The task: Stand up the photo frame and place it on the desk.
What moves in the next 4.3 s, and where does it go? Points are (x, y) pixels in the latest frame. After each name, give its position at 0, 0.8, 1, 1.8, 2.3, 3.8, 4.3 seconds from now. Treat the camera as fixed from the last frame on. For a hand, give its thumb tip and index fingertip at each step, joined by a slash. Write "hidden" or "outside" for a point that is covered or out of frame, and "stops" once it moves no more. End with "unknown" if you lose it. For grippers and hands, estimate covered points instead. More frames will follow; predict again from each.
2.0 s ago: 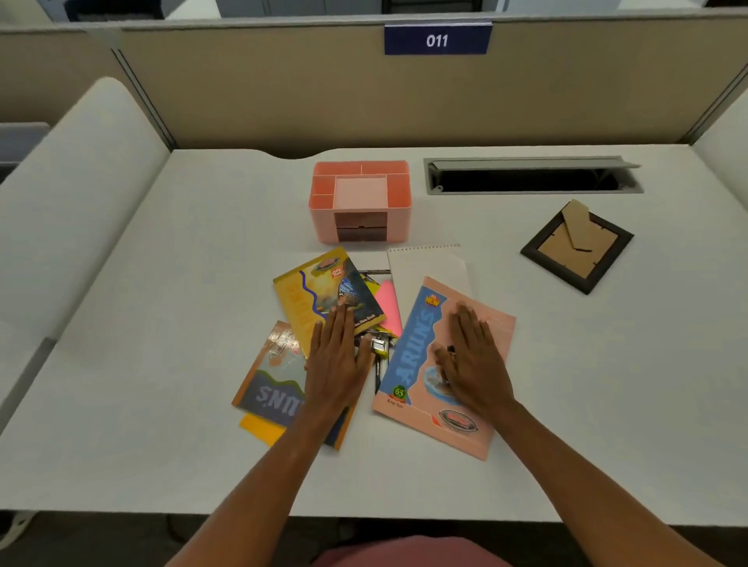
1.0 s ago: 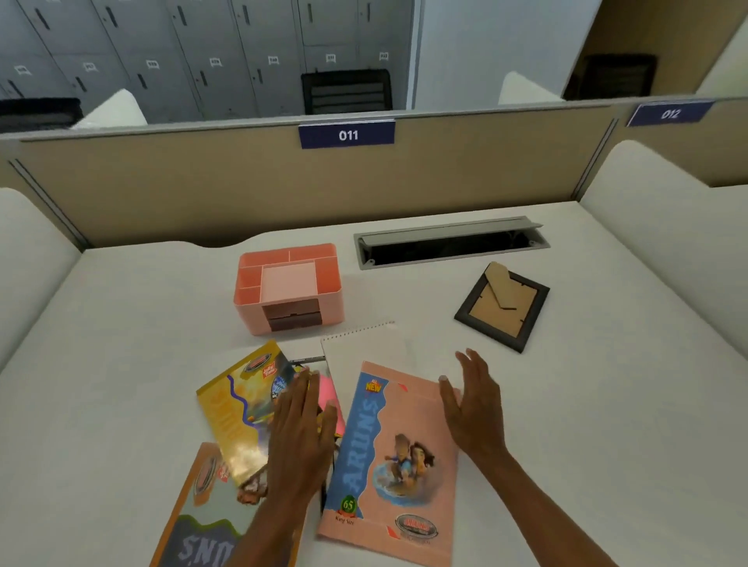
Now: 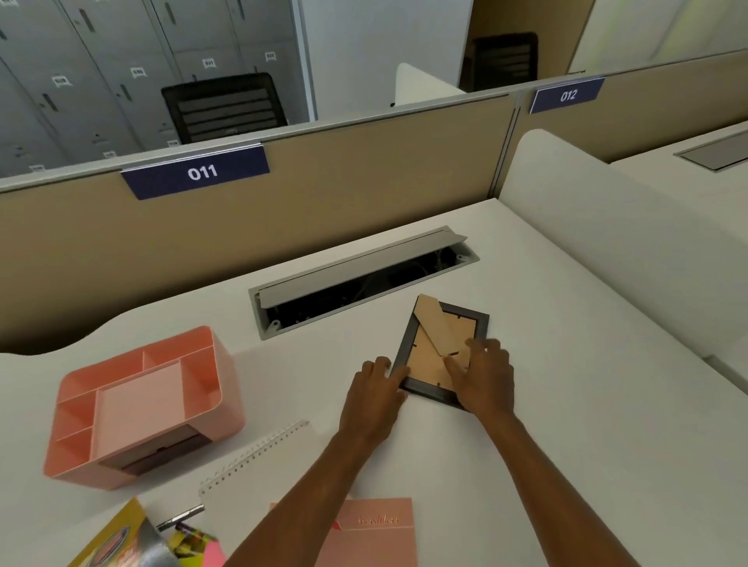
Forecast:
black photo frame: (441, 352) (451, 338) (461, 324) (455, 303) (448, 307) (448, 313) (448, 313)
large pink notebook: (368, 535) (368, 535) (368, 535) (368, 535) (368, 535) (368, 535) outside
left hand: (403, 387)/(406, 362) (418, 351)/(415, 340) (424, 314)/(420, 312) (431, 251)/(429, 258) (427, 248)/(425, 258) (303, 440)/(304, 434) outside
right hand: (449, 356)/(469, 346) (431, 314)/(457, 316) (438, 297)/(463, 309) (469, 277)/(467, 291) (464, 277)/(463, 295) (525, 417)/(521, 421) outside

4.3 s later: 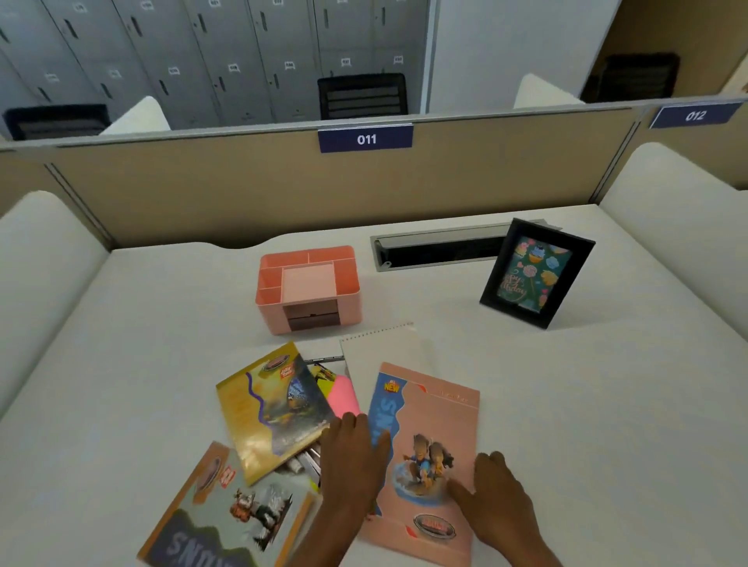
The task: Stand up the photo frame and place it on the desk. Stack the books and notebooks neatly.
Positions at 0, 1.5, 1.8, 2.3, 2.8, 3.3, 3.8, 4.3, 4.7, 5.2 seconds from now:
large pink notebook: (423, 459) (585, 436) (574, 429) (593, 416) (587, 403) stops
white spiral notepad: (381, 354) (401, 396) (421, 372) (531, 429) (542, 432) (550, 432) (550, 431) (552, 431) (553, 433) (578, 497)
left hand: (385, 432)/(372, 444) (371, 348)/(358, 371) (383, 319)/(386, 329) (478, 370)/(484, 384) (511, 397)/(484, 385) (516, 408)/(491, 384) (516, 405)/(500, 400) (516, 432)/(509, 421) (518, 434)/(508, 428) (255, 412)/(249, 404)
right hand: (444, 470)/(465, 468) (619, 427)/(611, 412) (606, 419)/(603, 408) (597, 417)/(594, 410) (584, 408)/(598, 409) (582, 408)/(598, 418) (580, 414)/(601, 419) (580, 415)/(602, 420) (579, 418)/(604, 427) (475, 380)/(481, 371)

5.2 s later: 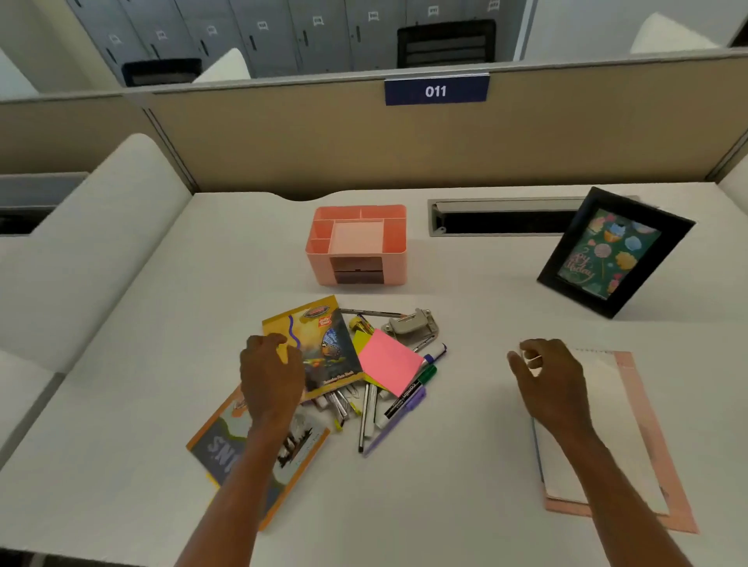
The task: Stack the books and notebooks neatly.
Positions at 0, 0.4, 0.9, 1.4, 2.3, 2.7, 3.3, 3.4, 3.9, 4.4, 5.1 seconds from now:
yellow notebook: (316, 347) (305, 350) (303, 346) (345, 317) (591, 412) (601, 427) (607, 479) (607, 479) (607, 479) hidden hidden
grey and orange notebook: (255, 450) (259, 446) (257, 450) (237, 422) (448, 334) (507, 363) (606, 403) (604, 403) (597, 412) (595, 419) (594, 419)
left hand: (289, 348)/(285, 341) (232, 431)/(186, 436) (238, 436)/(197, 432) (211, 399)/(215, 399) (398, 300)/(397, 282) (466, 322)/(464, 305) (559, 338)/(539, 331) (533, 343)/(514, 343) (540, 394)/(531, 402) (538, 395)/(529, 403) (532, 398)/(528, 414)
right hand: (511, 356)/(519, 349) (329, 339)/(347, 335) (317, 340)/(340, 323) (380, 310)/(381, 303) (629, 404)/(620, 393) (634, 410)/(646, 417) (647, 415)/(650, 396) (651, 420)/(655, 403) (641, 426)/(641, 409) (636, 433)/(651, 422) (636, 437)/(641, 426)

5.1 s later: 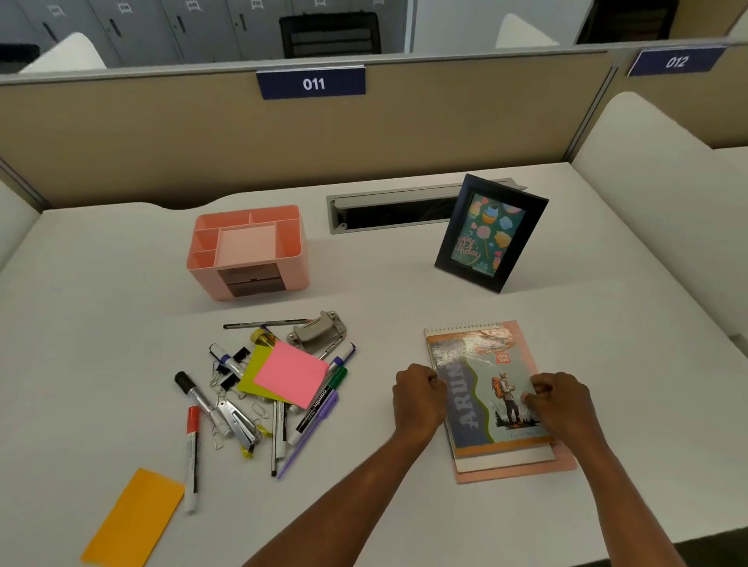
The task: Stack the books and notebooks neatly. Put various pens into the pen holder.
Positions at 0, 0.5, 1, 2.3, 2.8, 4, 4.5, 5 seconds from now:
grey and orange notebook: (489, 390) (490, 389) (489, 390) (486, 370) stops
black-capped marker: (201, 402) (201, 402) (201, 402) (201, 402) (201, 402) (112, 252) (163, 212) (184, 244)
blue-capped marker: (228, 361) (228, 361) (228, 361) (228, 361) (228, 361) (210, 348) (212, 299) (209, 212)
left hand: (438, 381)/(434, 398) (437, 382)/(437, 401) (438, 388)/(438, 400) (334, 400)/(337, 404) (173, 421)/(173, 414) (65, 213)/(73, 210) (142, 180)/(145, 172) (179, 234)/(184, 235)
right hand: (526, 397)/(530, 386) (525, 399)/(531, 385) (508, 386)/(543, 404) (467, 351)/(471, 339) (292, 396)/(288, 383) (218, 353)/(218, 338) (221, 293)/(215, 286) (227, 193)/(229, 175)

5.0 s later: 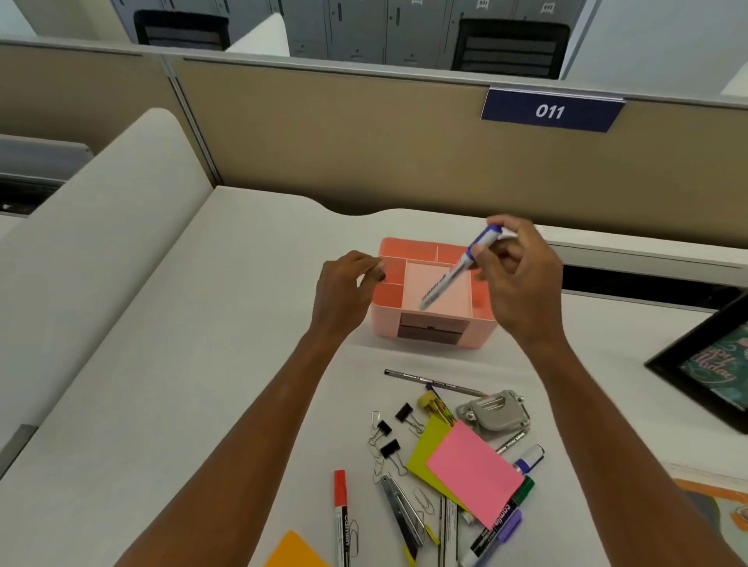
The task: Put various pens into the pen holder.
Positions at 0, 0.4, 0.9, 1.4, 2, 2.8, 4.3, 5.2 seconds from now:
blue-capped marker: (458, 268) (395, 251) (399, 272) (404, 261) stops
red-capped marker: (341, 518) (341, 518) (341, 518) (343, 522) (387, 240) (390, 271) (403, 271) (403, 271)
blue-capped marker: (521, 466) (521, 466) (521, 466) (521, 466) (518, 462) (505, 291) (379, 252) (379, 252)
green-capped marker: (499, 520) (499, 520) (499, 520) (499, 520) (499, 520) (499, 520) (499, 520) (517, 547)
red-capped marker: (452, 533) (452, 533) (452, 533) (452, 533) (452, 533) (452, 533) (452, 533) (434, 462)
pink sticky note pad: (475, 471) (475, 471) (475, 471) (475, 471) (475, 471) (475, 471) (454, 479) (418, 457)
left hand: (381, 266)/(381, 264) (383, 272)/(381, 262) (350, 325)/(341, 327) (359, 449)/(337, 455) (384, 184)/(385, 197) (395, 255)/(392, 248) (454, 419)/(460, 410) outside
right hand: (478, 246)/(486, 224) (401, 237)/(401, 218) (400, 268)/(399, 262) (453, 314)/(448, 317) (515, 443)/(540, 463) (530, 273)/(537, 266) (471, 273)/(469, 288) (516, 470)/(529, 471)

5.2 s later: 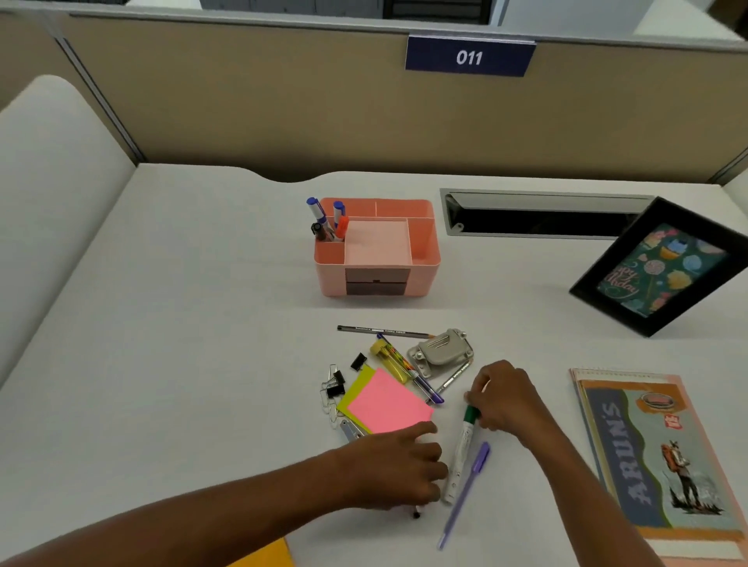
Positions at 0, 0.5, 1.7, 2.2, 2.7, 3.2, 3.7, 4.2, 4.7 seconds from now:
black-capped marker: (319, 231) (319, 231) (319, 231) (319, 231) (319, 231) (319, 231) (319, 231) (319, 231) (322, 213)
blue-capped marker: (319, 215) (319, 215) (319, 215) (319, 215) (319, 215) (319, 215) (319, 215) (319, 215) (317, 198)
green-capped marker: (460, 452) (438, 275) (331, 220) (330, 216) stops
red-capped marker: (381, 396) (363, 352) (251, 212) (337, 171) (329, 171) (325, 193) (325, 200) (328, 195) (332, 191)
pink sticky note pad: (389, 404) (389, 404) (389, 404) (389, 404) (387, 402) (382, 394) (370, 412) (358, 410) (358, 410)
left hand: (399, 487)/(421, 489) (336, 321)/(343, 323) (290, 225)/(291, 238) (347, 196)/(332, 205) (385, 368)/(365, 350) (379, 392)/(359, 354) (346, 385)/(355, 354) (371, 333)/(368, 312) (321, 215)/(317, 201)
right hand: (462, 395)/(474, 394) (484, 230)/(471, 226) (336, 200)/(339, 204) (335, 147)/(341, 148) (331, 140)/(335, 126) (323, 165)/(327, 154) (320, 177)/(326, 166) (320, 168)/(332, 160) (333, 166)/(341, 157)

